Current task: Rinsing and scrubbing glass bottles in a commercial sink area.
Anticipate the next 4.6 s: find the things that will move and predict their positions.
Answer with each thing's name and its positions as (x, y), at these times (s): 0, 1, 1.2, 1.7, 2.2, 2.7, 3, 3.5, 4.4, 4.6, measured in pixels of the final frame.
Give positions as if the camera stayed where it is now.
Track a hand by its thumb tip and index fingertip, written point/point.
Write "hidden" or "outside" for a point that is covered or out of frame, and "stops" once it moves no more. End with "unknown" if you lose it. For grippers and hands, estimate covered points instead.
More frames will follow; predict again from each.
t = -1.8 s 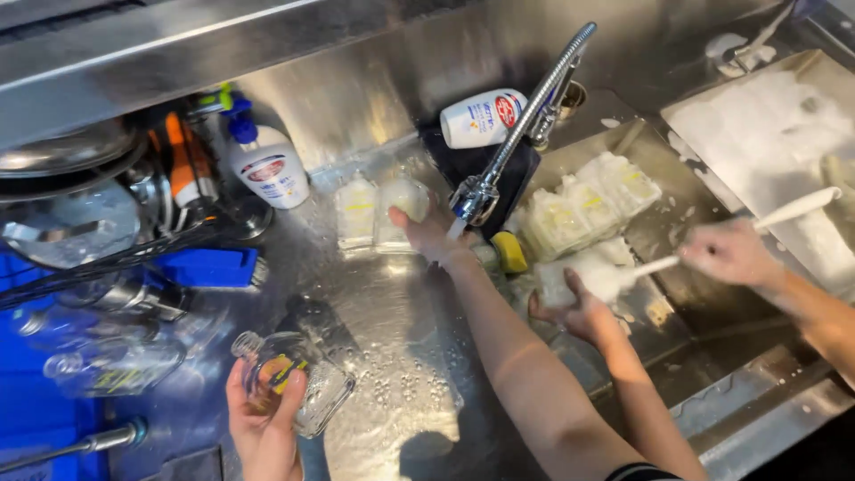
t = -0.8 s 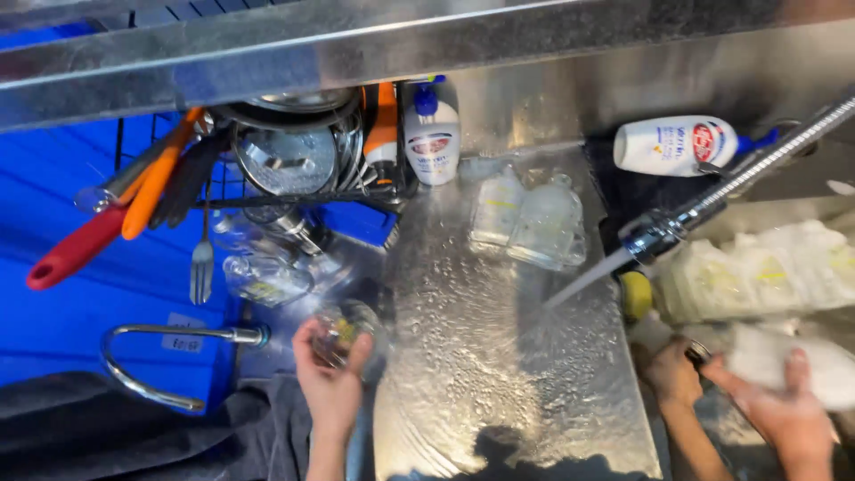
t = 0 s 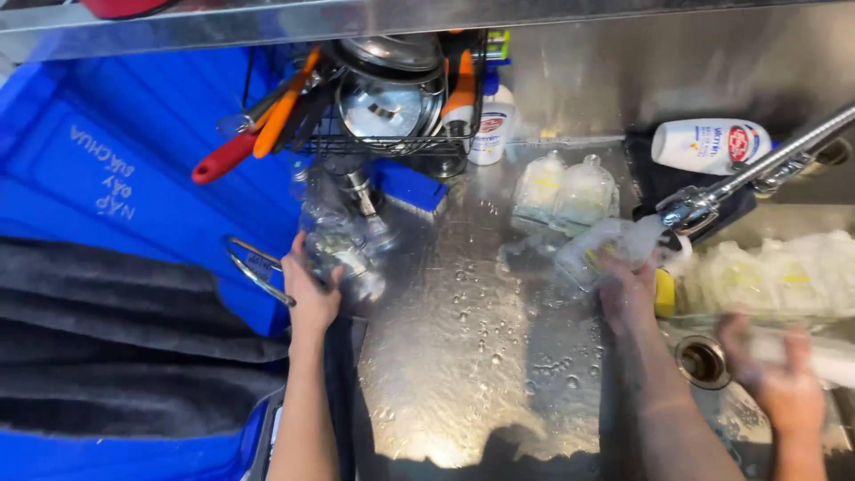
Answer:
clear glass flask bottle with yellow label: (341, 254) (334, 228) stops
clear glass flask bottle with yellow label: (608, 251) (612, 243) (605, 251) (614, 264) (604, 278) (613, 266) (607, 238) (602, 202) (613, 260) (607, 265)
clear glass flask bottle with yellow label: hidden hidden hidden (512, 278) (497, 245) stops
left hand: (340, 271)/(306, 237) (611, 206)/(614, 205) (595, 295)/(579, 253) (531, 310)/(491, 275) (553, 243)/(558, 223) (585, 230)/(606, 218) (578, 206)/(578, 200) (612, 231)/(604, 183) (612, 294)/(597, 236) (613, 258)/(595, 249)
right hand: (600, 255)/(629, 236) (645, 236)/(637, 235) (626, 223)/(623, 226) (610, 259)/(640, 234) (605, 263)/(620, 244) (629, 240)/(608, 246) (626, 242)/(596, 238) (617, 266)/(594, 266) (643, 253)/(644, 237) (645, 246)/(637, 231)

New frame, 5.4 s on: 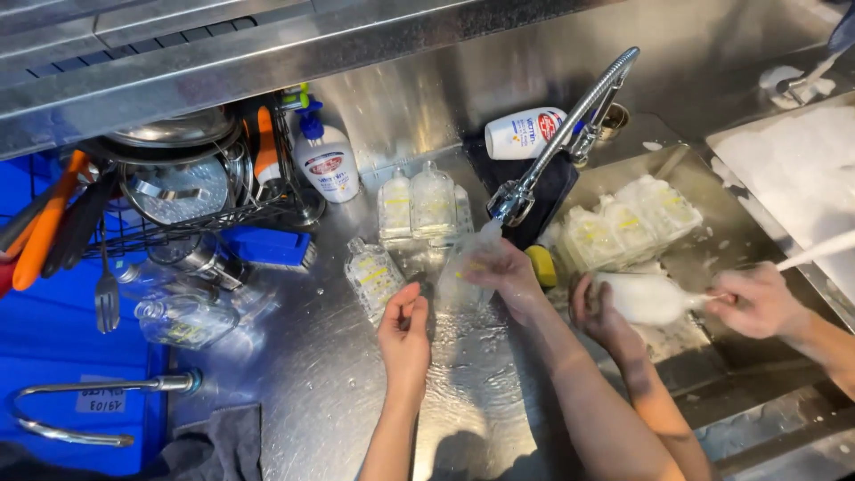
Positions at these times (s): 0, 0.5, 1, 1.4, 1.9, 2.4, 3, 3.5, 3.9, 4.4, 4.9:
clear glass flask bottle with yellow label: (469, 269) (470, 263) (456, 260) (473, 266) (490, 240) (487, 244) (416, 322) (211, 337) (190, 345) stops
clear glass flask bottle with yellow label: (375, 281) (375, 281) (375, 281) (375, 281) (375, 281) (375, 281) (375, 281) (403, 279) (464, 260) (468, 256) (467, 274)
left hand: (423, 298)/(418, 286) (434, 306)/(428, 294) (442, 277)/(419, 267) (458, 291)/(457, 240) (434, 306)/(434, 292) (442, 290)/(456, 289) (404, 296)/(424, 298) (229, 352)/(181, 331) (211, 349)/(132, 353) (415, 340)/(400, 317) (427, 307)/(422, 292)
right hand: (459, 270)/(476, 237) (471, 256)/(491, 228) (470, 249)/(479, 238) (458, 296)/(468, 252) (474, 256)/(492, 224) (462, 266)/(485, 231) (434, 315)/(408, 289) (384, 308)/(416, 249) (468, 262)/(491, 239) (468, 261)/(484, 235) (478, 251)/(478, 246)

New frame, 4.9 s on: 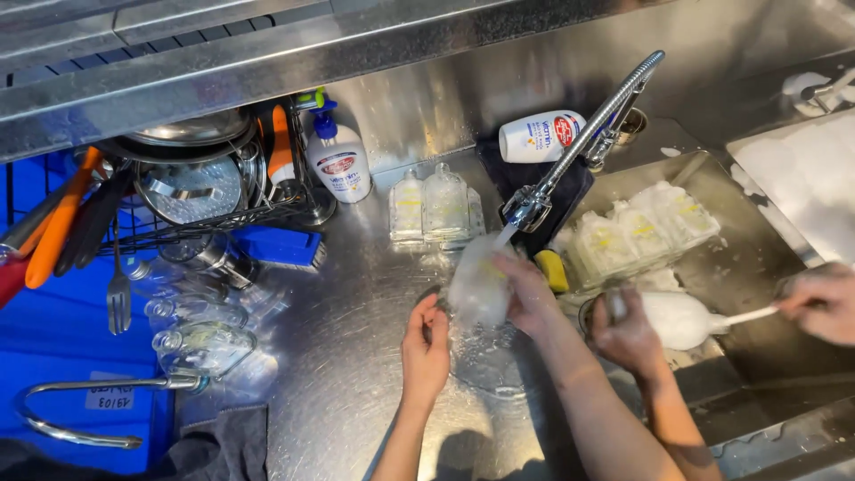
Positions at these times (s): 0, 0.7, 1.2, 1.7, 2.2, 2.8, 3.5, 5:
clear glass flask bottle with yellow label: (481, 279) (453, 279) (460, 255) (463, 236) (482, 260) (484, 247) (479, 255) (464, 293)
left hand: (439, 312)/(434, 296) (448, 292)/(433, 286) (460, 277)/(433, 223) (443, 322)/(431, 312) (495, 289)/(463, 254) (495, 271)/(474, 239) (501, 270)/(475, 238) (444, 273)/(443, 265)
right hand: (493, 257)/(492, 251) (470, 268)/(495, 259) (455, 285)/(465, 233) (454, 262)/(467, 214) (510, 276)/(510, 249) (558, 224)/(546, 211) (523, 281)/(516, 273) (512, 287)/(509, 278)

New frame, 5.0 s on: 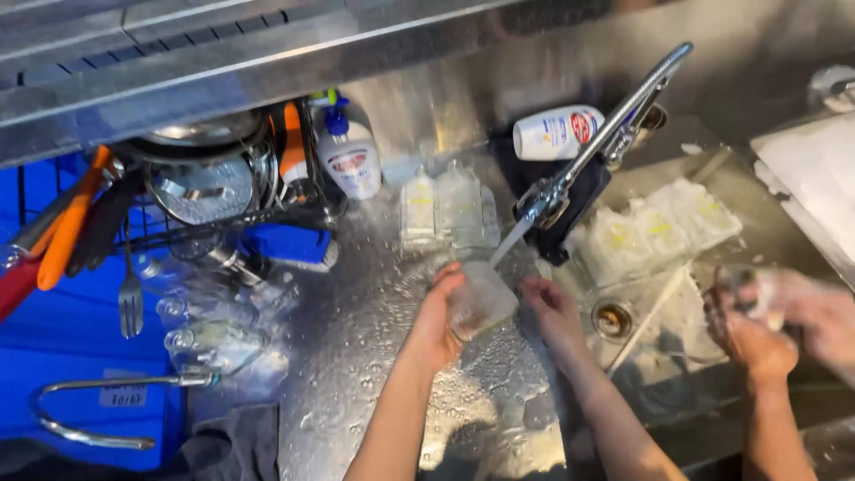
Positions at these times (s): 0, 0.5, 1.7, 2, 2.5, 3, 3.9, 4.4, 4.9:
clear glass flask bottle with yellow label: (478, 299) (471, 298) (411, 294) (413, 305) (387, 280) (388, 278) (392, 285) (401, 316) (401, 309)
clear glass flask bottle with yellow label: (460, 204) (460, 204) (491, 256) (495, 271) (489, 272) (497, 268) (465, 233) (473, 212) (482, 225)
left hand: (459, 279)/(457, 271) (454, 275)/(471, 287) (415, 287)/(374, 265) (406, 302)/(380, 280) (428, 302)/(411, 285) (428, 305)/(411, 284) (433, 313)/(416, 295) (455, 325)/(430, 309) (458, 327)/(433, 310)
right hand: (526, 293)/(523, 284) (497, 306)/(493, 297) (471, 250)/(516, 252) (477, 270)/(510, 251) (483, 272)/(505, 252) (501, 253)/(513, 244) (466, 213)/(462, 213) (495, 201)/(456, 230) (498, 209)/(466, 239)

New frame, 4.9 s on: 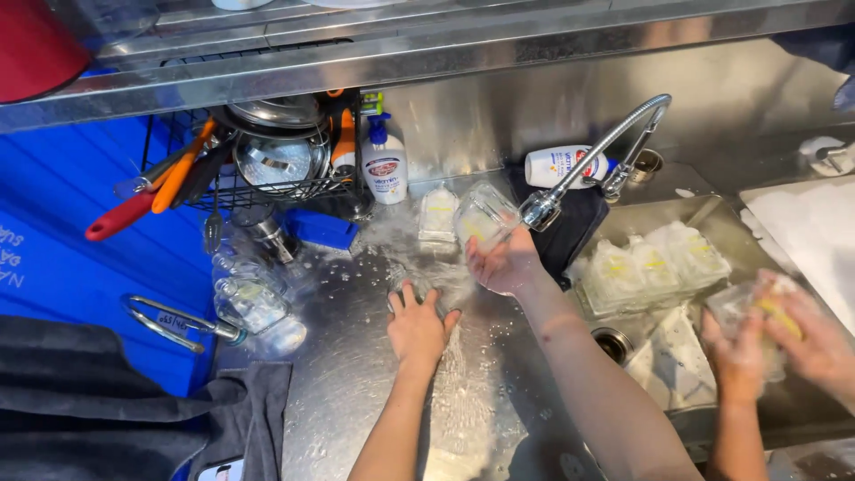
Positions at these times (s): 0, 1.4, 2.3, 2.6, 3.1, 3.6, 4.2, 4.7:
clear glass flask bottle with yellow label: (410, 294) (408, 300) (397, 274) (399, 282) (397, 277) (396, 277) (397, 280) (390, 284)
clear glass flask bottle with yellow label: (485, 218) (487, 270) (478, 240) (456, 244) (469, 188) (482, 184) (479, 204) (496, 271)
left hand: (458, 315)/(438, 300) (441, 332)/(431, 310) (425, 304)/(420, 287) (427, 306)/(420, 291) (425, 305)/(419, 288) (426, 305)/(418, 289) (427, 305)/(418, 288) (462, 308)/(457, 260)
right hand: (502, 215)/(473, 239) (476, 273)/(491, 252) (481, 226)/(483, 232) (457, 212)/(452, 221) (473, 187)/(452, 196) (488, 193)/(461, 208) (487, 205)/(467, 219) (496, 272)/(508, 250)

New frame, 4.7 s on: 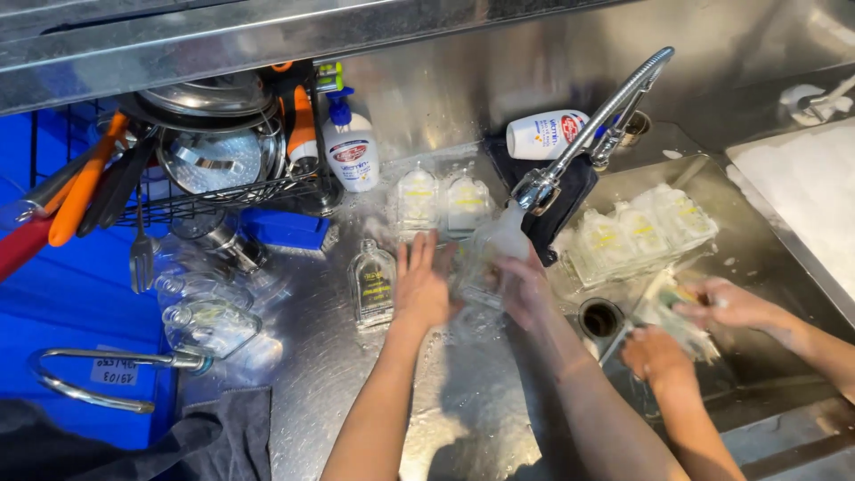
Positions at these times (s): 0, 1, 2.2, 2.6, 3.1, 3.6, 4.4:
clear glass flask bottle with yellow label: (490, 257) (486, 257) (464, 234) (457, 231) (467, 236) (488, 242) (495, 233)
left hand: (456, 299)/(446, 247) (451, 217)/(437, 204) (448, 223)/(466, 246) (442, 222)/(465, 245) (455, 223)/(470, 255) (492, 272)/(483, 225) (511, 260)/(494, 216)
right hand: (491, 258)/(501, 231) (486, 251)/(496, 222) (471, 286)/(479, 275) (476, 285)/(480, 271) (482, 281)/(484, 265) (486, 271)/(502, 242) (499, 282)/(505, 256)

